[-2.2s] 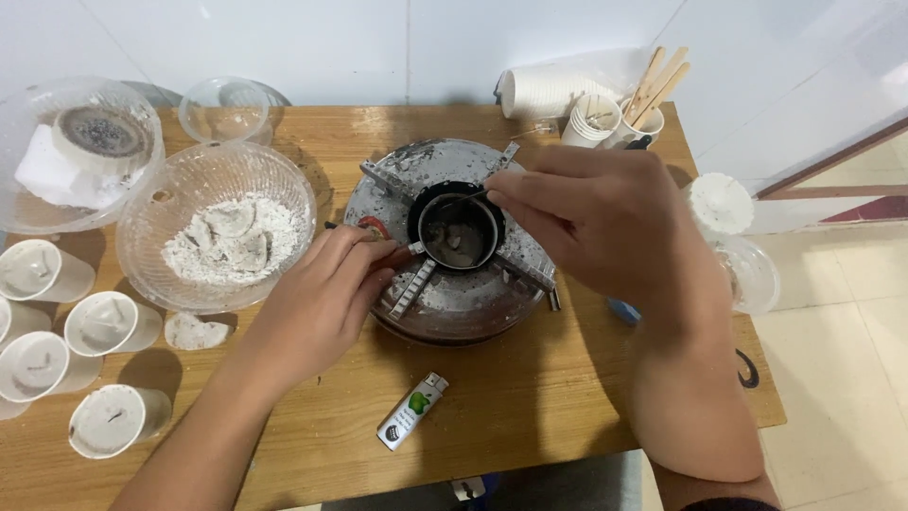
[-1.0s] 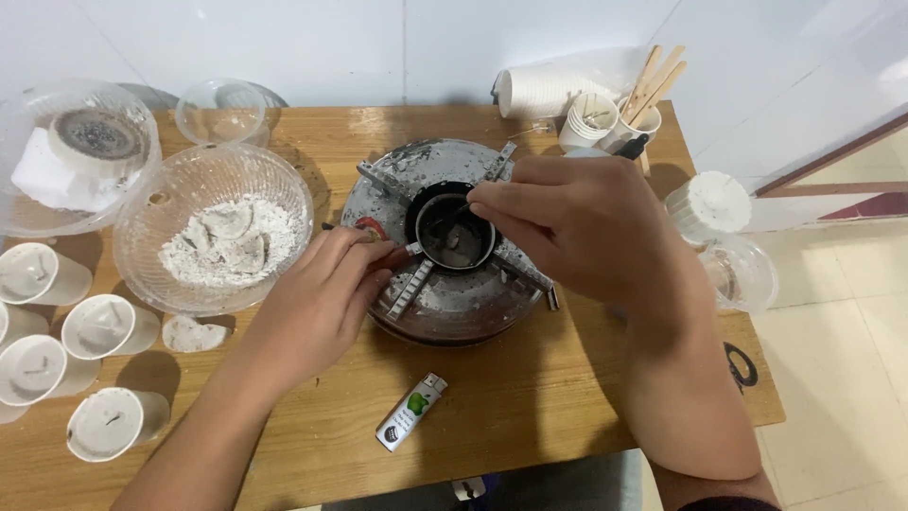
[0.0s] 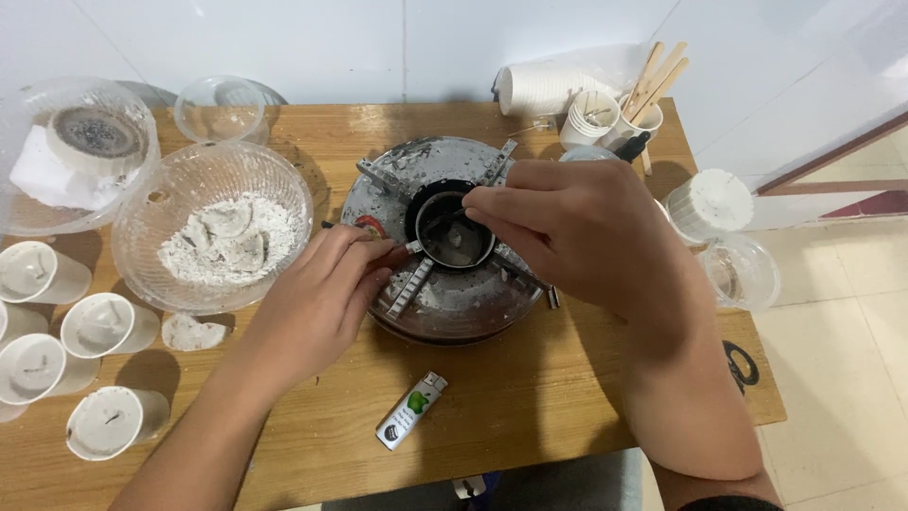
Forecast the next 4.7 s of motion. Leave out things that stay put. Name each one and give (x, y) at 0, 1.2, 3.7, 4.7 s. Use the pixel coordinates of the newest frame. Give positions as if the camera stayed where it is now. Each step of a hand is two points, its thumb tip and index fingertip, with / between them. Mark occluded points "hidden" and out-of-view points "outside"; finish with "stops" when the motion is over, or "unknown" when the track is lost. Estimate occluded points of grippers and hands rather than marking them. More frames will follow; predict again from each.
long metal spoon: (457, 214) (457, 216) hidden (504, 237)
left hand: (385, 276)/(392, 246) (385, 275)/(391, 246) (407, 266)/(411, 268) (379, 280)/(387, 257)
right hand: (482, 208)/(474, 214) (483, 211)/(478, 221) (569, 202)/(566, 201) (519, 239)/(513, 230)

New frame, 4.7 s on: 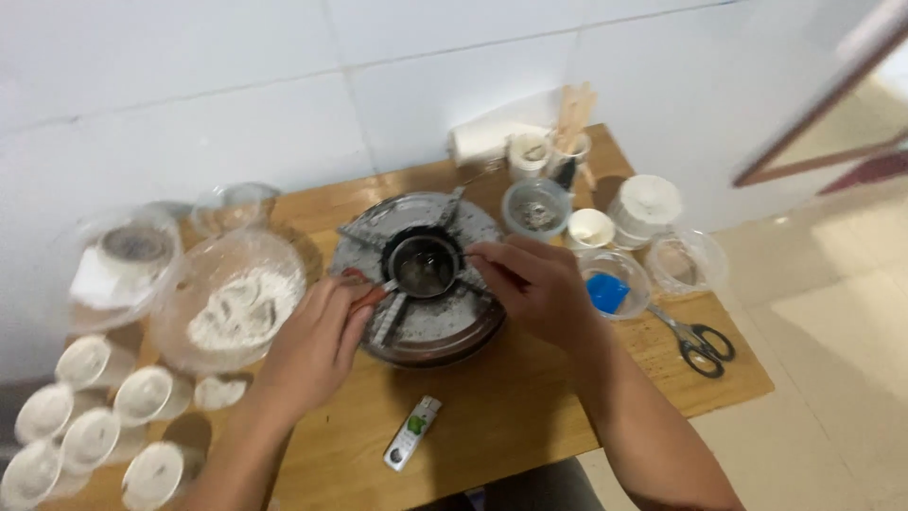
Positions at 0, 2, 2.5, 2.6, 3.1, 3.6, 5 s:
long metal spoon: (461, 255) hidden hidden hidden (536, 248) (475, 256) (447, 268)
left hand: (370, 313)/(375, 293) (358, 320)/(352, 306) (355, 321)/(351, 309) (356, 321)/(351, 311) (353, 323)/(362, 307) (366, 317)/(364, 292) (366, 312)/(364, 296)

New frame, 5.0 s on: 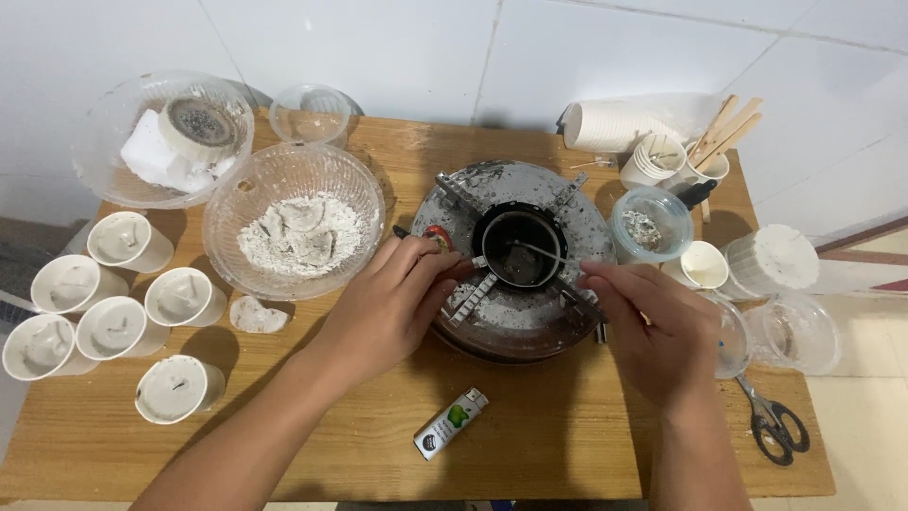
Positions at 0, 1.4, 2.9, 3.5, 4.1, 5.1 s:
long metal spoon: (562, 261) (579, 249) (584, 269) (294, 89) (194, 234) (286, 250)
left hand: (455, 282)/(459, 263) (453, 282)/(461, 263) (437, 286)/(440, 269) (437, 284)/(425, 282) (425, 283)/(418, 288) (445, 281)/(436, 264)
right hand: (597, 273)/(587, 264) (620, 264)/(608, 254) (644, 255)/(638, 257) (329, 52)/(333, 78) (205, 209)/(216, 226) (306, 227)/(319, 255)

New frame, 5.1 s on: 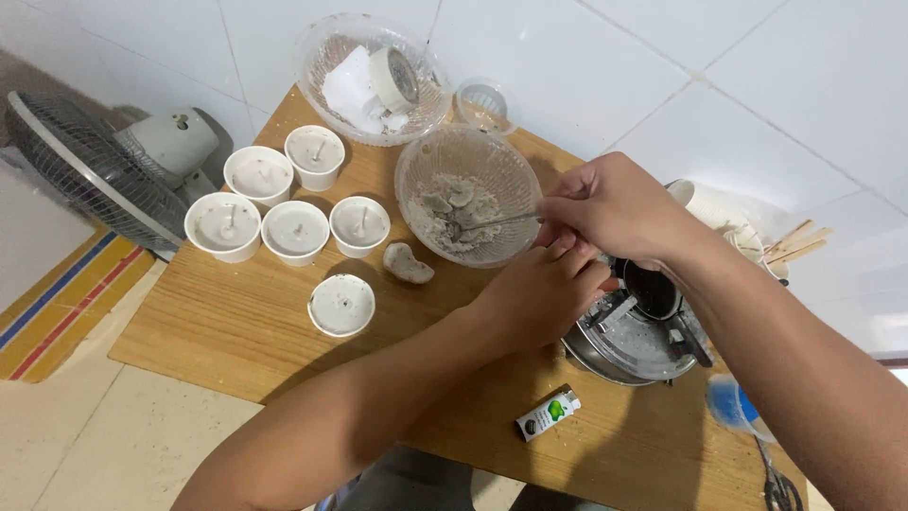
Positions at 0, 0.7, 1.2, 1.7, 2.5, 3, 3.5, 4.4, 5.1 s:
long metal spoon: (508, 219) (514, 217) (579, 196) (739, 243) (752, 295) (747, 295) (749, 292) (751, 284) (735, 292)
left hand: (599, 289)/(597, 273) (601, 291)/(598, 275) (600, 293)/(596, 282) (607, 294)/(604, 280) (610, 296)/(613, 282) stops
right hand: (538, 206)/(540, 233) (555, 204)/(555, 224) (635, 189)/(628, 209) (803, 257)/(798, 273) (824, 311)/(806, 320) (820, 309)/(800, 318) (821, 308)/(803, 316) (825, 303)/(811, 310) (806, 312)/(784, 310)

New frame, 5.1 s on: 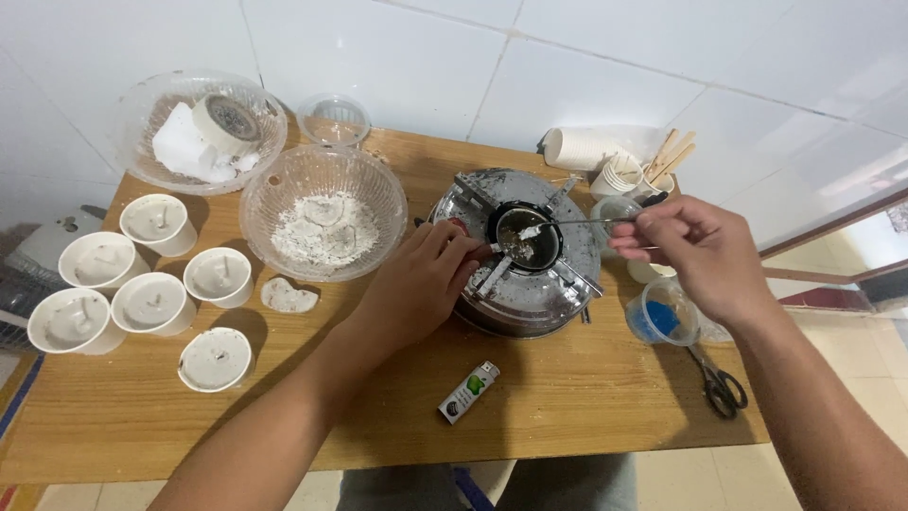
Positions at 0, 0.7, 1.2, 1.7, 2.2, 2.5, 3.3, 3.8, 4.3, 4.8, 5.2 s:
long metal spoon: (586, 221) (577, 229) (576, 241) (574, 225) (563, 206) (557, 200) (558, 206) (582, 215) (583, 233) (575, 238) (581, 228)
right hand: (645, 220)/(629, 225) (612, 214)/(609, 237) (617, 223)/(611, 247) (605, 216)/(603, 237) (585, 195)/(583, 204) (574, 197)/(566, 194) (568, 187)/(586, 204) (595, 204)/(614, 226) (588, 218)/(625, 243) (580, 222)/(603, 244) (579, 199)/(595, 222)

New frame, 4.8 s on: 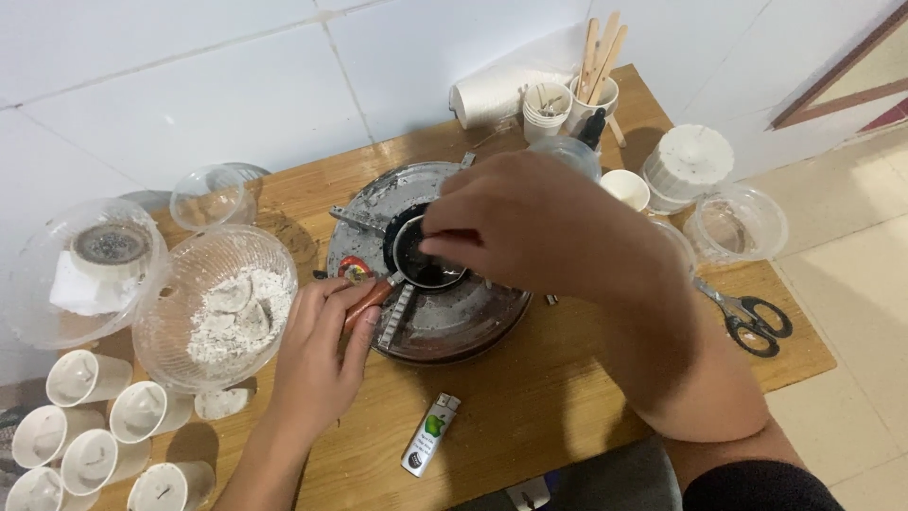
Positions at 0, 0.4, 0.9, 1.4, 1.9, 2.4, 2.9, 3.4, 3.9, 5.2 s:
long metal spoon: (433, 261) (436, 245) (439, 225) (451, 237) (434, 258) (434, 253) (435, 247) (435, 242) (446, 230) (455, 237)
right hand: (429, 240)/(475, 251) (419, 212)/(457, 226) (454, 198)/(477, 207) (458, 218)/(467, 224) (437, 240)/(460, 257) (424, 242)/(446, 259) (411, 255)/(458, 272) (431, 219)/(435, 237) (447, 214)/(453, 231) (463, 215)/(487, 239)

